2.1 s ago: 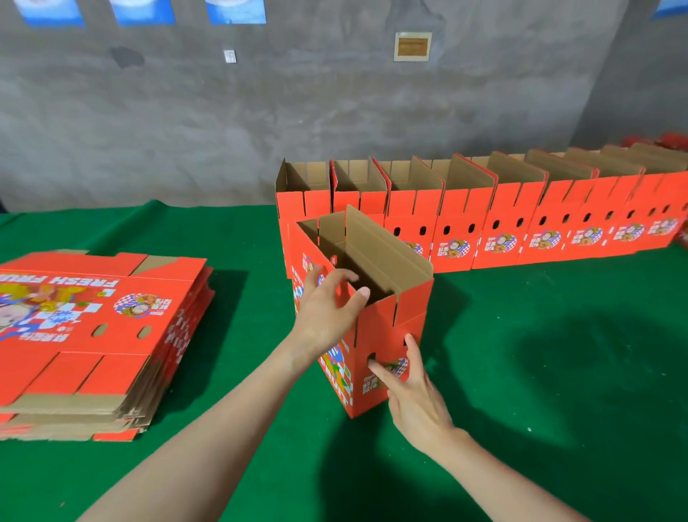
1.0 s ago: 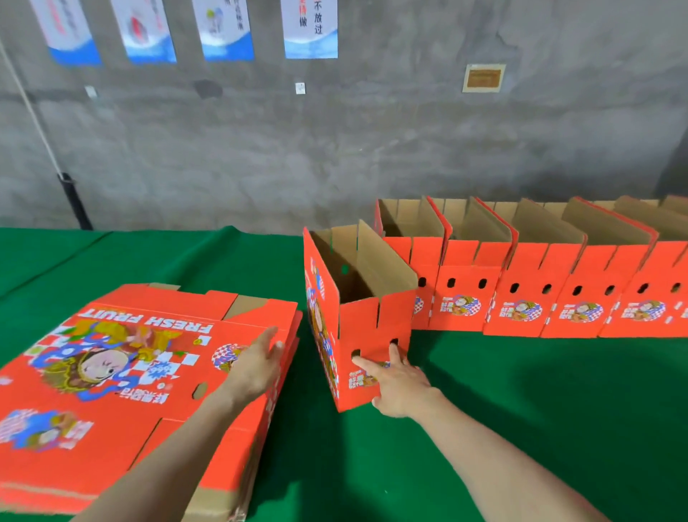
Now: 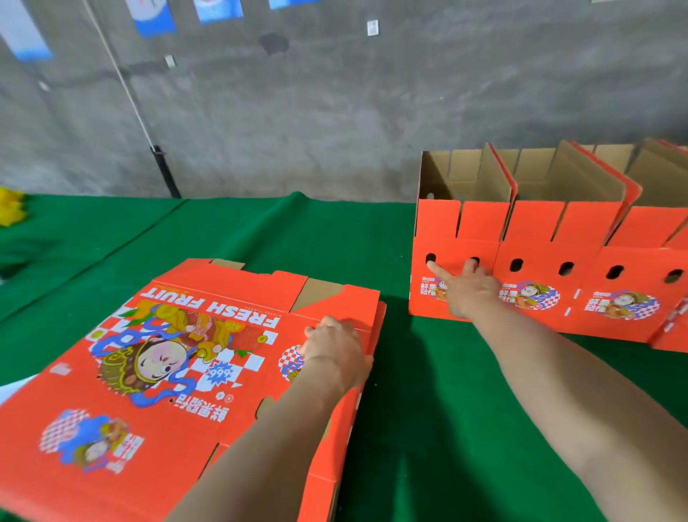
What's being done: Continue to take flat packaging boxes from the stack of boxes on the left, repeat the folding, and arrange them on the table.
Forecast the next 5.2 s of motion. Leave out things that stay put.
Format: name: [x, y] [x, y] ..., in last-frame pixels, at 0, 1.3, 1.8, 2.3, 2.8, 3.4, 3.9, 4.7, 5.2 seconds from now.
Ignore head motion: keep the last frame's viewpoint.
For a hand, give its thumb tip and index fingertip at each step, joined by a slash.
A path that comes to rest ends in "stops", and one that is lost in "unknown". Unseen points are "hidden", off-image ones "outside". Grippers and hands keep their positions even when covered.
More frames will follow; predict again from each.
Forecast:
red fruit packaging box: [460, 237] [546, 235] stops
red fruit packaging box: [188, 382] [477, 460] hidden hidden hidden hidden hidden hidden hidden
left hand: [369, 353]/[334, 324] [465, 437]/[453, 401] [588, 409]/[542, 371] outside outside outside [585, 518]/[602, 447] outside/[662, 444] outside/[685, 405]
right hand: [465, 300]/[431, 258] outside outside outside unknown

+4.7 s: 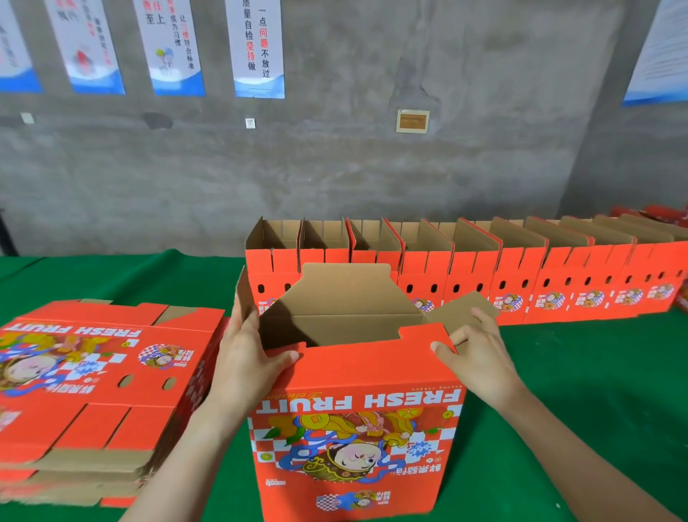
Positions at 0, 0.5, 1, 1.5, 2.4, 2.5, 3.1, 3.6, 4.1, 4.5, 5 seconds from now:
red fruit packaging box: [355, 400] [357, 399] [355, 400] [353, 392] [357, 409] [357, 410] [358, 411] [360, 412] [353, 419] [357, 365] [371, 387]
left hand: [298, 353]/[267, 308] [297, 358]/[272, 295] [315, 350]/[307, 291] [306, 338]/[297, 292] [297, 319]/[296, 332] [321, 339]/[299, 334] [326, 360]/[307, 312] [321, 336]/[297, 294] [290, 339]/[265, 311] [279, 313]/[250, 289] [265, 325]/[254, 319]
right hand: [432, 342]/[449, 356] [437, 350]/[427, 300] [364, 354]/[381, 304] [430, 304]/[479, 258] [420, 343]/[415, 355] [418, 344]/[415, 356] [389, 350]/[388, 312] [390, 340]/[391, 313] [435, 374]/[424, 400] [447, 345]/[435, 371] [458, 366]/[451, 347]

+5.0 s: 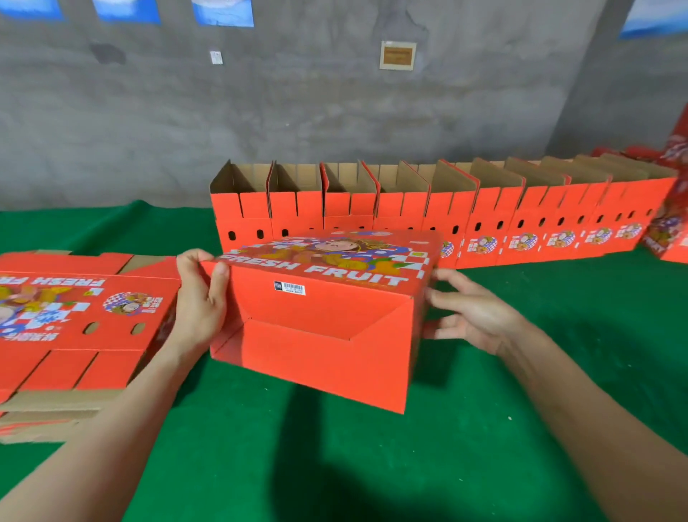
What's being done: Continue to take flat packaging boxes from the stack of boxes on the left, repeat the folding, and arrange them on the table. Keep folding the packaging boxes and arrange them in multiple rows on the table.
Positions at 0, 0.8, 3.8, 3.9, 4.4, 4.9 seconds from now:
red fruit packaging box: [323, 312] [378, 308] [612, 257] stops
red fruit packaging box: [70, 323] [70, 323] [70, 323] [70, 323] [70, 323] outside
left hand: [222, 262]/[211, 257] [361, 294]/[336, 267] [471, 338]/[458, 335] [468, 333]/[472, 340] [71, 353]/[44, 332] [103, 350]/[92, 327]
right hand: [419, 296]/[415, 279] [387, 378]/[381, 355] [531, 271]/[522, 269] [489, 286]/[480, 284] [267, 368]/[258, 370] [201, 362]/[196, 361]

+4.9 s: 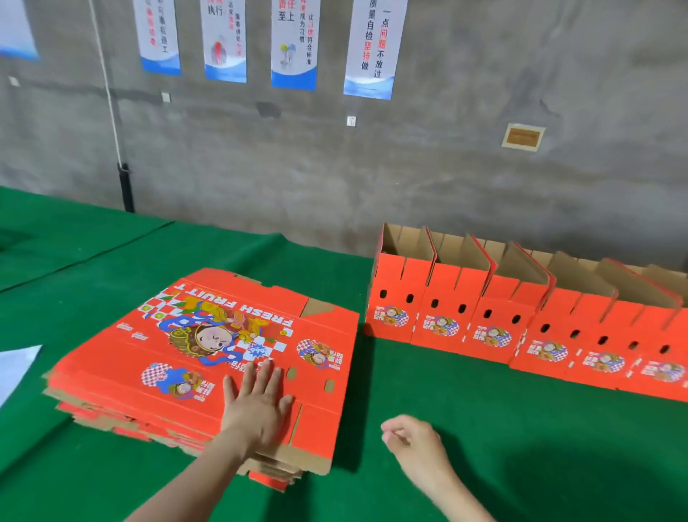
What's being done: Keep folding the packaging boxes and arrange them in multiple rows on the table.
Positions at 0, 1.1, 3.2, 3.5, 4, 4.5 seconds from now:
red fruit packaging box: [215, 355] [454, 372] [619, 467] [613, 481] [607, 479] [589, 465]
left hand: [288, 390]/[276, 362] [358, 320]/[327, 305] [440, 364]/[439, 366] [448, 371]/[446, 344] [498, 395]/[471, 359] [491, 386]/[461, 311]
right hand: [387, 439]/[378, 434] [605, 394]/[590, 405] outside outside [683, 438]/outside [586, 397]/[577, 348]

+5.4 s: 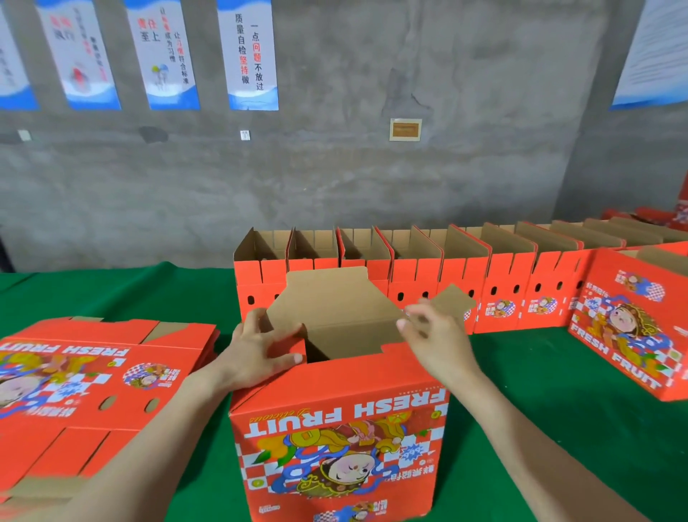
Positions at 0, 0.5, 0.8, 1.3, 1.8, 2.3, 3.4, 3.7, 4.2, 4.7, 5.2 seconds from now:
red fruit packaging box: [342, 409] [345, 412] [350, 415] [350, 430] [353, 428] [356, 426] [360, 364] [422, 357] [438, 374] [489, 354] [617, 332]
left hand: [299, 354]/[301, 324] [304, 356]/[303, 320] [311, 359]/[313, 319] [310, 334]/[291, 348] [319, 369]/[309, 327] [294, 329]/[281, 301] [266, 348]/[261, 340] [305, 362]/[295, 348] [398, 332]/[382, 297] [461, 339]/[460, 344] [424, 447]/[421, 443]
right hand: [400, 320]/[406, 305] [434, 357]/[402, 307] [424, 373]/[396, 353] [417, 337]/[421, 354] [390, 360]/[386, 323] [392, 345]/[391, 322] [421, 374]/[429, 352] [416, 416]/[421, 395] [436, 454]/[436, 427] [455, 433]/[463, 413] [604, 392]/[613, 375]

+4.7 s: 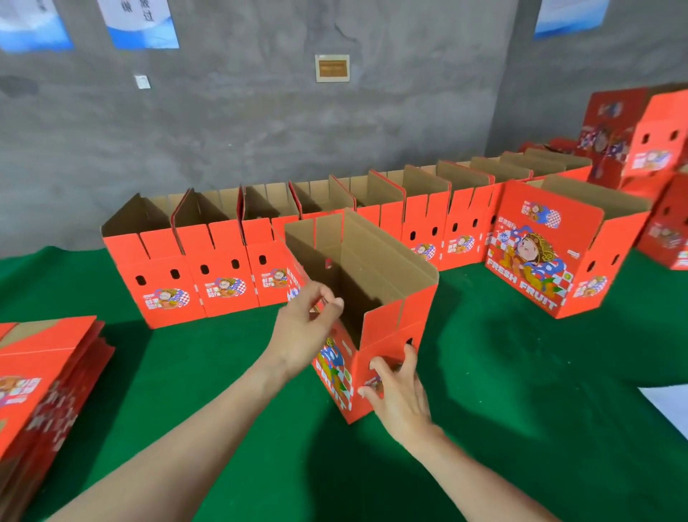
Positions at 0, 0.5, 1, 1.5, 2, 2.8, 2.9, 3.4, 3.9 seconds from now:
red fruit packaging box: [360, 312] [511, 264] [542, 252] [528, 243] [455, 256] stops
red fruit packaging box: [30, 382] [30, 382] [30, 382] [30, 382] [30, 382] outside outside outside outside
left hand: [340, 298]/[340, 303] [339, 405]/[340, 399] [340, 385]/[333, 383] [350, 384]/[340, 377] [154, 415]/[115, 405] outside [0, 467]/outside [20, 454]/outside outside
right hand: [361, 388]/[369, 367] [504, 322]/[512, 304] [515, 302]/[534, 297] [486, 278]/[500, 269] [261, 360]/[257, 345] [119, 425]/[130, 409] [115, 428]/[128, 409] [107, 405]/[91, 411] [200, 293]/[182, 293]

